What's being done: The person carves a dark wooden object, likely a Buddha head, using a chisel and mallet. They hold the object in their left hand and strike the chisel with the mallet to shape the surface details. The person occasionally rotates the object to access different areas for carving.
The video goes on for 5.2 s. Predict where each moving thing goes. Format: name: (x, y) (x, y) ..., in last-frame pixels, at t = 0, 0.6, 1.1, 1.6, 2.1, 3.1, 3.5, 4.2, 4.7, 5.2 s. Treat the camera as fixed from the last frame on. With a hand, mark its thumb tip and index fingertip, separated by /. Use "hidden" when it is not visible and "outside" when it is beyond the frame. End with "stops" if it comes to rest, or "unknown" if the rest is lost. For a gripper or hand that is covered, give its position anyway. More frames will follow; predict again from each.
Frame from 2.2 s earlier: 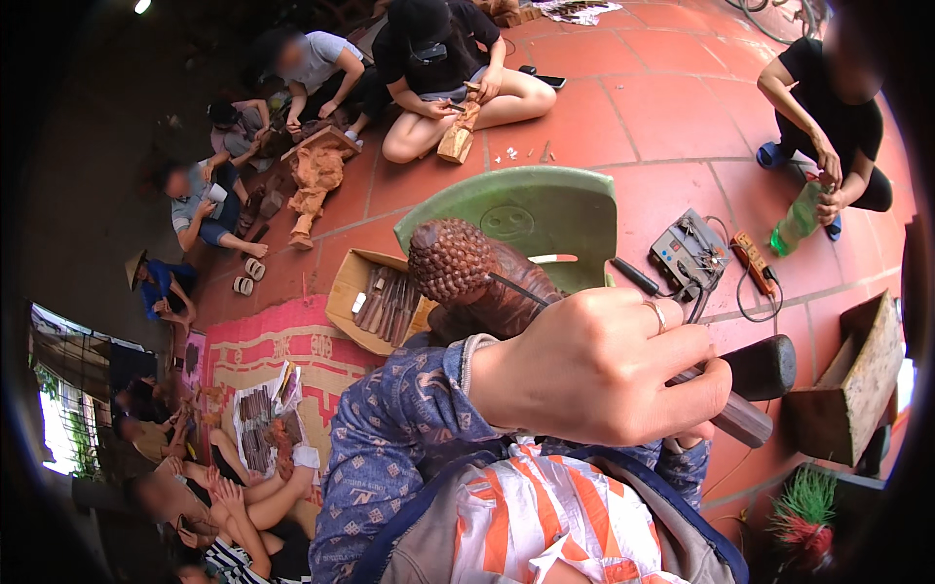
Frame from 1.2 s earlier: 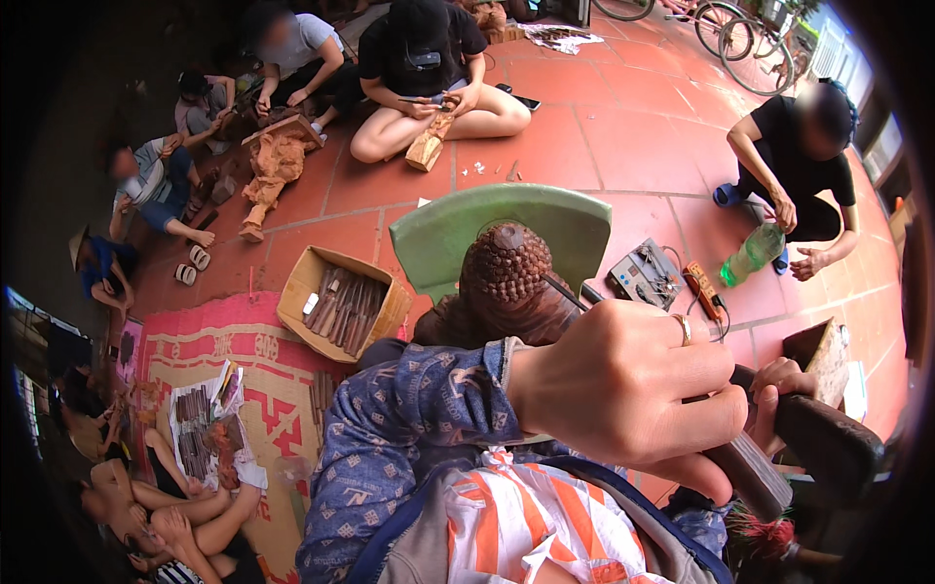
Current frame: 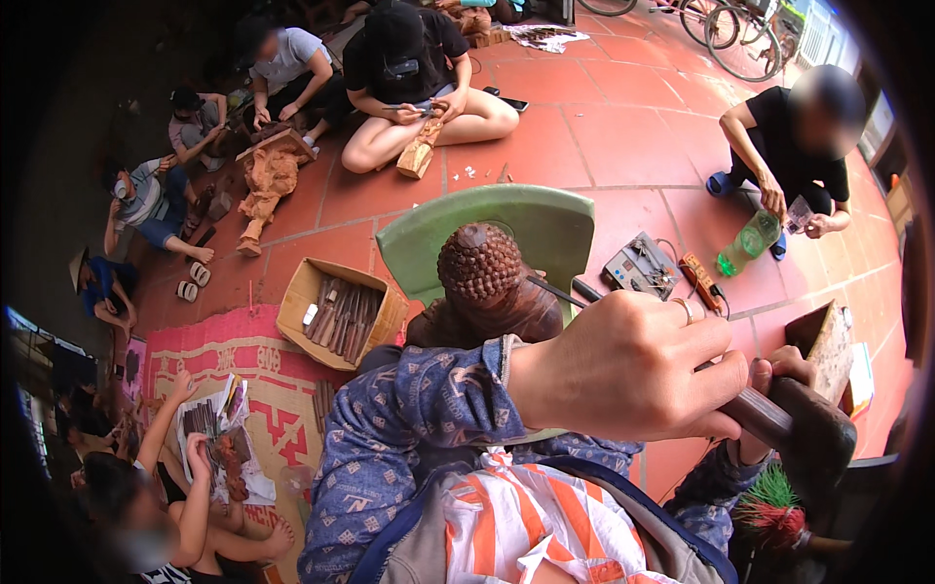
dark wooden Buddha statue: (486, 296) (486, 296) (486, 296) (486, 296) (486, 296) (486, 296) (486, 296) (486, 296) (486, 296) (458, 346)
wooden-handled chisel: (665, 361) (679, 317) (617, 371) (571, 362) (594, 377) (583, 428) (466, 408) (410, 384) (402, 374) (410, 401)
dark flat wooden mallet: (804, 420) (832, 385) (799, 370) (693, 389) (707, 410) (698, 425) (610, 348) (575, 364) (542, 419) (542, 419)
left hand: (715, 423)/(720, 366) (735, 383)/(720, 305) (644, 425)/(664, 389) (604, 412)/(623, 377) (633, 443)/(663, 389) (619, 484)/(638, 421) (486, 427)/(472, 394) (429, 393)/(414, 382) (419, 385)/(405, 359) (431, 412)/(401, 370)
right hand: (759, 360)/(772, 367) (756, 353)/(770, 346) (736, 347)/(749, 353) (621, 380)/(637, 382) (640, 383)/(655, 386) (630, 385)/(646, 391) (581, 387)/(597, 368) (576, 389)/(599, 359) (583, 339)/(588, 308) (534, 267)/(442, 211)

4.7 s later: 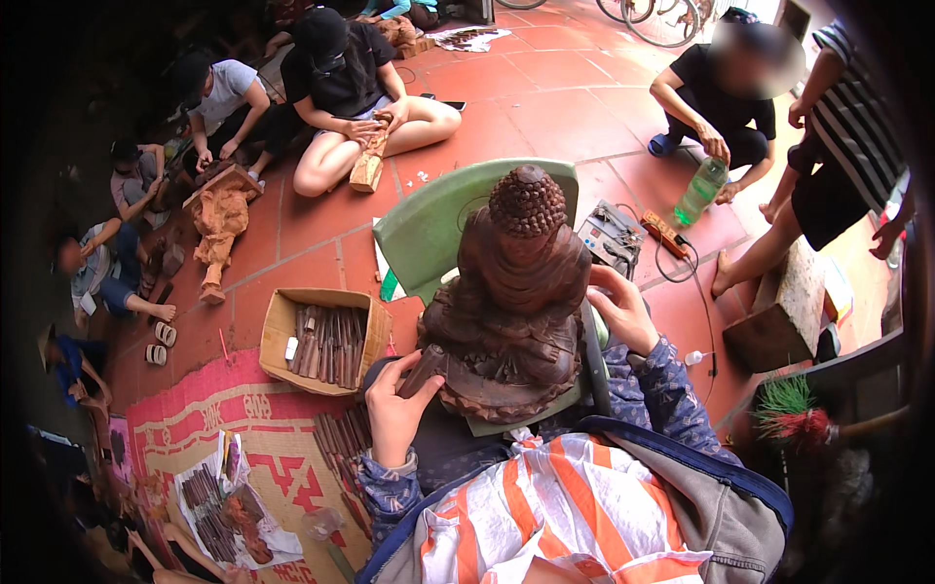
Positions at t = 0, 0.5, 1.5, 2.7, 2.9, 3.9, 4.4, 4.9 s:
dark wooden Buddha statue: (511, 299) (516, 294) (513, 317) (542, 258) stops
wooden-handled chisel: (419, 374) (432, 400) (425, 361) (627, 401) (665, 353) (640, 296) (637, 286) (628, 276)
dark flat wooden mallet: (596, 365) (596, 365) hidden (571, 313) (569, 301) (675, 292) (708, 345) (675, 336)
left hand: (441, 380)/(419, 357) (456, 406)/(416, 371) (449, 368)/(424, 337) (636, 418)/(672, 382) (687, 385)/(716, 357) (679, 343)/(689, 301) (675, 331)/(682, 291) (670, 315)/(672, 282)
right hand: (587, 295)/(583, 267) (578, 198)/(459, 178) (580, 197)/(522, 195) (569, 372)/(593, 312) (571, 370)/(597, 320) (620, 326)/(629, 309) (643, 340)/(647, 332) (628, 336)/(638, 323)

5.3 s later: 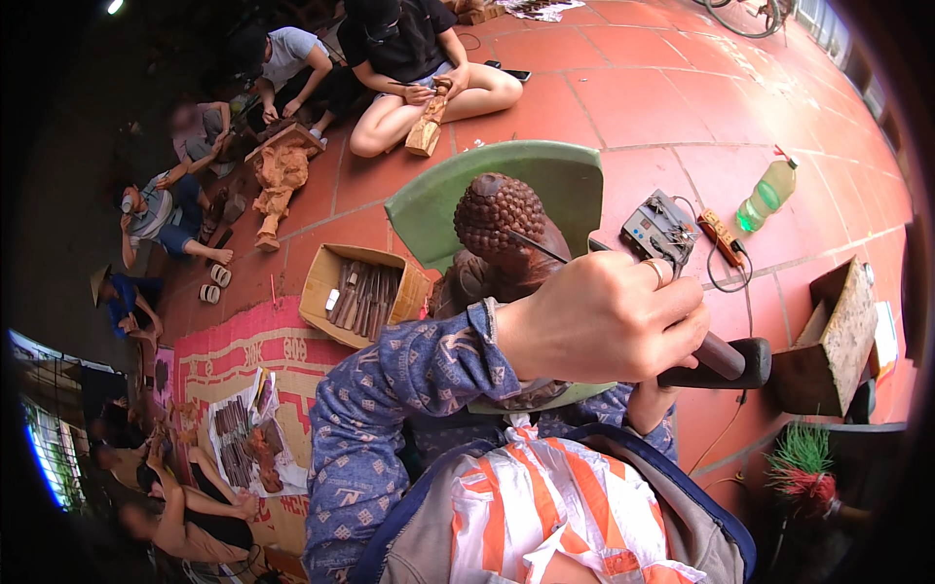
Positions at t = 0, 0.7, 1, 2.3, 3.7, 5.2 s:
wooden-handled chisel: (628, 299) (642, 302) (652, 364) (635, 282) (647, 295) (678, 333)
dark flat wooden mallet: (713, 368) (757, 375) (794, 400) (714, 347) (777, 372) (889, 423)
left hand: (667, 354)/(687, 315) (698, 359)/(722, 308) (699, 390)/(734, 370) (680, 333)/(681, 295) (698, 355)/(712, 308) (739, 432)/(759, 333)
right hand: (644, 353)/(666, 326) (694, 351)/(706, 328) (716, 344)/(729, 345) (656, 341)/(677, 324) (698, 348)/(717, 323) (823, 363)/(844, 338)

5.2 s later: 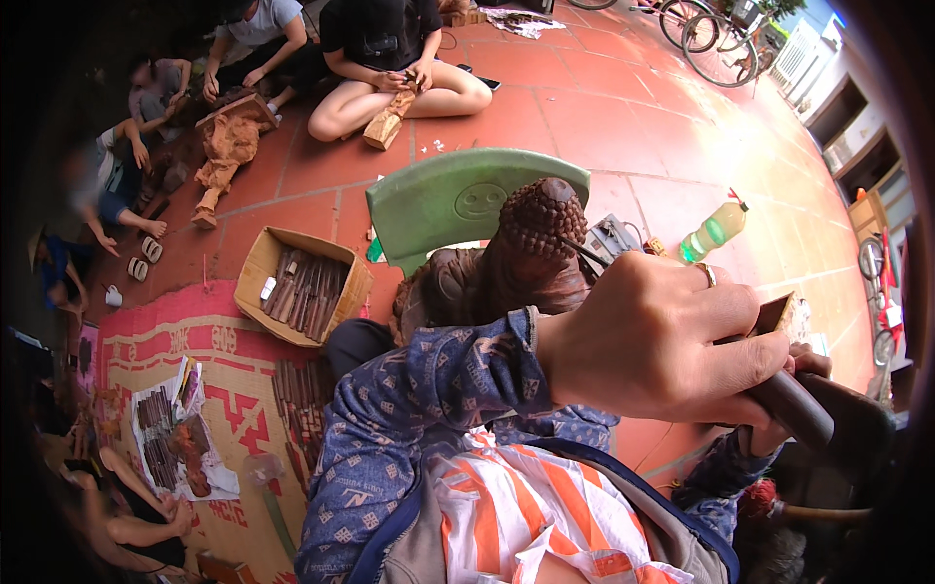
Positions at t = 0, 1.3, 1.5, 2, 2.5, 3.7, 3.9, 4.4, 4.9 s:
wooden-handled chisel: (701, 343) (688, 356) (692, 342) (751, 271) (721, 279) (689, 196) (712, 263) (729, 309) (743, 305)
dark flat wooden mallet: (840, 420) (804, 429) (813, 433) (874, 322) (874, 332) (864, 315) (854, 335) (851, 401) (883, 413)
left hand: (751, 418)/(767, 343) (728, 433)/(737, 366) (734, 421)/(740, 351) (813, 324)/(779, 255) (789, 311)/(782, 257) (781, 212)/(741, 184) (785, 302)/(760, 256) (789, 383)/(766, 303) (793, 390)/(797, 287)
right hand: (780, 375)/(796, 357) (753, 370)/(775, 349) (755, 367)/(773, 352) (818, 316)/(840, 296) (828, 312)/(840, 307) (811, 303)/(822, 300) (810, 320)/(818, 310) (785, 341)/(798, 335) (831, 359)/(841, 339)

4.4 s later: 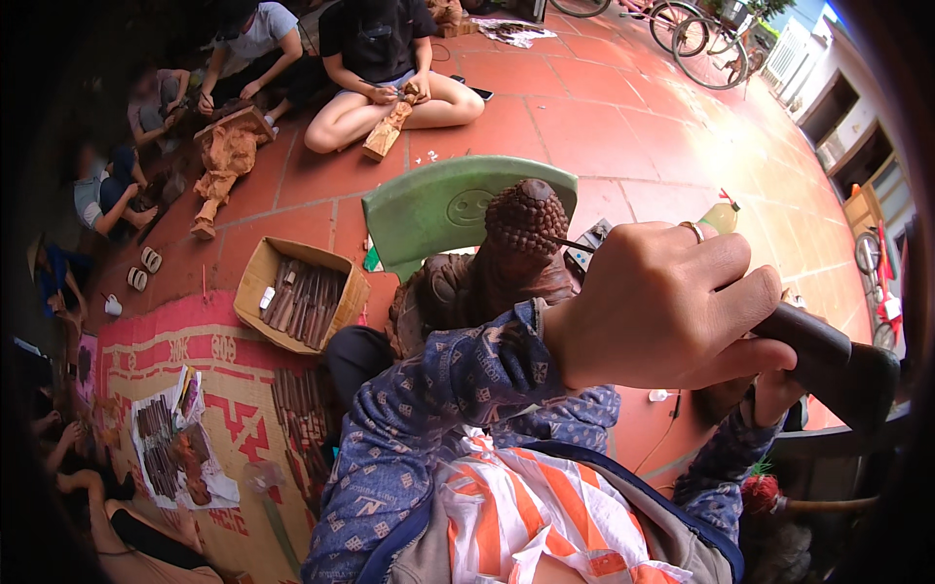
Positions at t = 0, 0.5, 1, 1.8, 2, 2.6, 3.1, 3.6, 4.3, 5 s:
wooden-handled chisel: (709, 296) (719, 290) (714, 273) (669, 218) (696, 305) (585, 391) (567, 390) (561, 400) (555, 402) (556, 390)
dark flat wooden mallet: (844, 385) (879, 394) (878, 378) (858, 296) (858, 352) (701, 484) (692, 489) (679, 508) (713, 546) (687, 542)
left hand: (774, 365)/(745, 289) (777, 370)/(771, 269) (785, 343)/(768, 243) (744, 233)/(712, 210) (762, 363)/(744, 305) (616, 497)/(597, 436) (618, 477)/(559, 422) (607, 479)/(556, 423) (596, 483)/(553, 423) (601, 442)/(552, 410)
right hand: (774, 331)/(787, 324) (821, 345)/(830, 325) (829, 321)/(837, 313) (807, 287)/(816, 282) (797, 301)/(803, 302) (717, 394)/(742, 398) (707, 394)/(732, 403) (747, 417)/(765, 437) (767, 450)/(785, 473) (761, 436)/(775, 467)

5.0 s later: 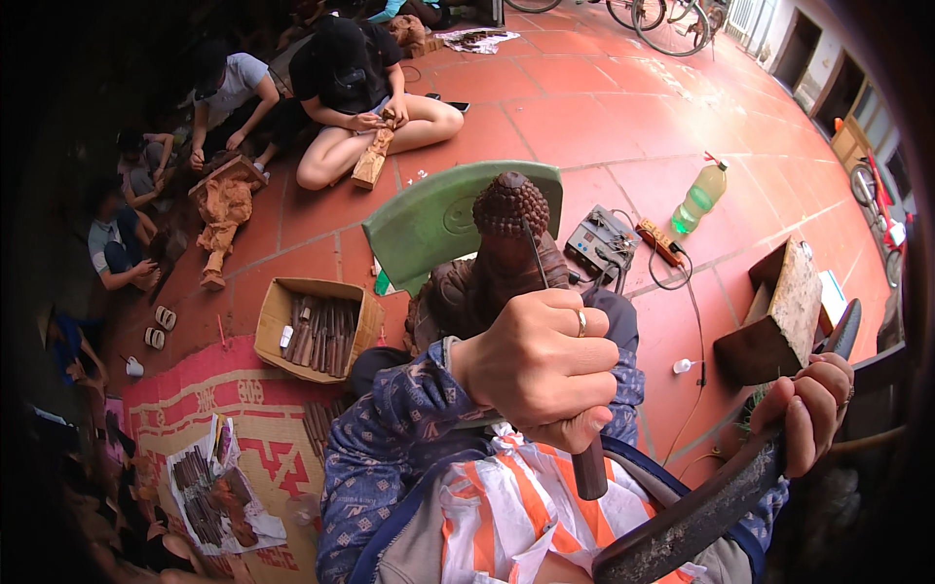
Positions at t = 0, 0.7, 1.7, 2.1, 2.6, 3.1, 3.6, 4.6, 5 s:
wooden-handled chisel: (562, 362) (586, 365) (594, 366) (580, 375) (578, 364) (572, 369) (556, 367) (647, 285) (677, 209)
dark flat wooden mallet: (723, 493) (738, 468) (754, 463) (761, 466) (760, 466) (738, 476) (712, 472) (768, 381) (778, 357)
left hand: (615, 404)/(563, 382) (657, 431)/(589, 390) (661, 415)/(593, 376) (637, 453)/(590, 413) (629, 428)/(593, 385) (620, 434)/(592, 382) (612, 426)/(559, 392) (716, 336)/(707, 277) (738, 233)/(716, 163)
right hand: (777, 372)/(796, 399) (775, 349)/(798, 366) (793, 331)/(811, 349) (788, 336)/(809, 353) (784, 338)/(806, 355) (782, 360)/(802, 383) (772, 363)/(791, 390) (718, 298)/(732, 303) (720, 282)/(736, 288)

